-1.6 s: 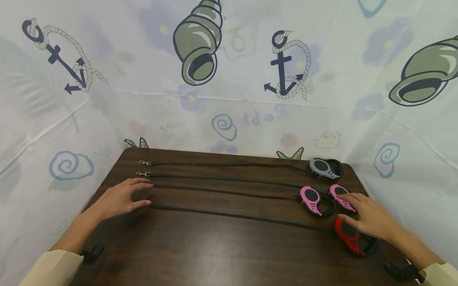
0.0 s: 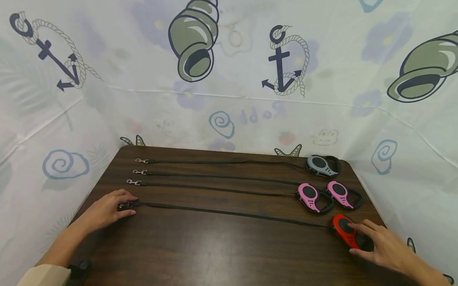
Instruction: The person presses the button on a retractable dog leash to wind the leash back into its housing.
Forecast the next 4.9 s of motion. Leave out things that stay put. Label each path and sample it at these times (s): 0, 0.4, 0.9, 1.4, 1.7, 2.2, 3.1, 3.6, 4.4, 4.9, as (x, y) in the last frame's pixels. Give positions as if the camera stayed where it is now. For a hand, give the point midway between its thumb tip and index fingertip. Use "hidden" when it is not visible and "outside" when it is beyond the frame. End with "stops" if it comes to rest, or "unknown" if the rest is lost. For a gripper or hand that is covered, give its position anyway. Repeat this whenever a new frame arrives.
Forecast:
red retractable dog leash: (347, 230) (347, 230) (346, 231) (347, 230) (347, 229) (349, 228) (350, 220) (353, 215) (352, 209) (351, 206)
left hand: (132, 206) (132, 206) (131, 206) (131, 205) (130, 205) (130, 204) (130, 203) (131, 199) (126, 190) (125, 185)
right hand: (342, 239) (341, 240) (340, 238) (343, 237) (343, 236) (345, 231) (348, 218) (351, 210) (353, 197) (353, 193)

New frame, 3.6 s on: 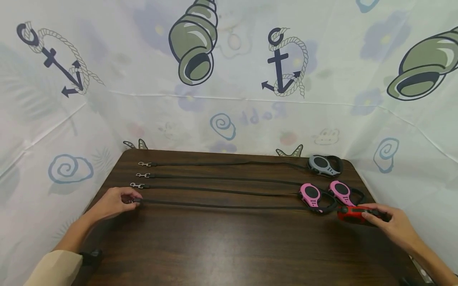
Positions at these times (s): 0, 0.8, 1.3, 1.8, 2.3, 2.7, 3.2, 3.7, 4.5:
red retractable dog leash: (356, 214) (354, 208) (353, 205) (354, 203) (349, 201) (344, 199) (337, 199) (331, 197) (317, 196)
left hand: (134, 202) (129, 192) (129, 188) (128, 188) (132, 186) (137, 184) (145, 183) (148, 184) (159, 185)
right hand: (354, 209) (355, 196) (355, 192) unknown

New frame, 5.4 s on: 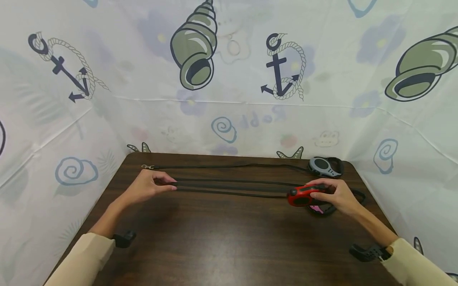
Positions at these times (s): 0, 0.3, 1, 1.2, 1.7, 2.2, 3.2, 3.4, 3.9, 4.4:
red retractable dog leash: (306, 196) (302, 196) (293, 196) (290, 197) (281, 197) (273, 198) (260, 199) (258, 200) (258, 202) (264, 209)
left hand: (170, 187) (174, 188) (185, 188) (189, 189) (198, 191) (205, 192) (225, 197) (228, 198) (235, 200) (242, 205)
right hand: (303, 189) (300, 189) (291, 189) (288, 189) (278, 191) (271, 191) (256, 192) (254, 193) (254, 194) (262, 197)

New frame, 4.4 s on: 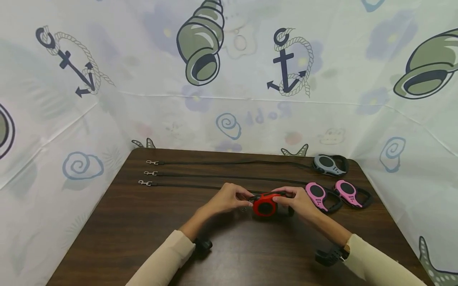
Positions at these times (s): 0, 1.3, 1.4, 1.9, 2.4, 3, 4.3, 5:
red retractable dog leash: (269, 206) (283, 214) stops
left hand: (246, 201) (260, 207) (260, 208) (258, 207) (243, 200) (217, 188) (158, 183) (152, 185)
right hand: (267, 195) (282, 204) (282, 205) (285, 205) (294, 203) (307, 203) (313, 205) (313, 204)

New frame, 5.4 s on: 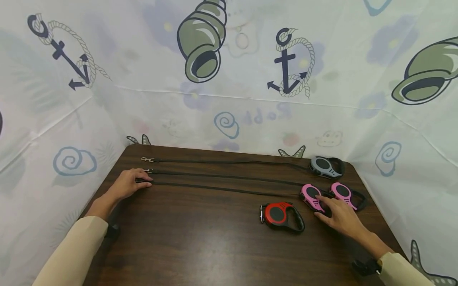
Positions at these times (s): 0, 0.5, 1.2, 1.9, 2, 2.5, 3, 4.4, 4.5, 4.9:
pink retractable dog leash: (314, 197) (315, 196) (317, 193) (323, 191) (322, 192) (327, 194) (330, 194) (325, 191) stops
left hand: (146, 182) (145, 182) (141, 179) (142, 182) (142, 183) (142, 179) (142, 177) (144, 175) (146, 174) (150, 174)
right hand: (309, 206) (311, 204) (314, 194) (320, 186) (320, 186) (326, 184) (327, 183) (323, 181) (321, 182) (318, 182)

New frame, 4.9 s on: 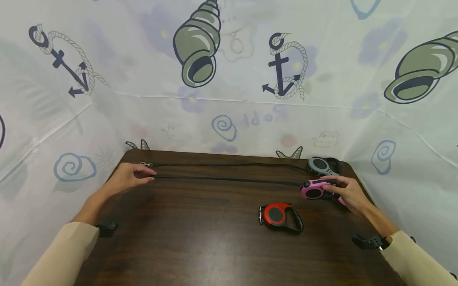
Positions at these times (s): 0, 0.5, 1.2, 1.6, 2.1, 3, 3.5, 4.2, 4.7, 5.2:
pink retractable dog leash: (317, 190) (311, 190) (302, 189) (296, 188) (289, 187) (277, 187) (271, 187) (262, 189) (254, 191) (250, 192)
left hand: (149, 177) (157, 178) (167, 177) (172, 178) (179, 179) (195, 180) (203, 182) (213, 187) (221, 189) (225, 191)
right hand: (315, 182) (309, 183) (300, 183) (295, 182) (289, 181) (277, 180) (270, 182) (259, 184) (252, 185) (248, 186)

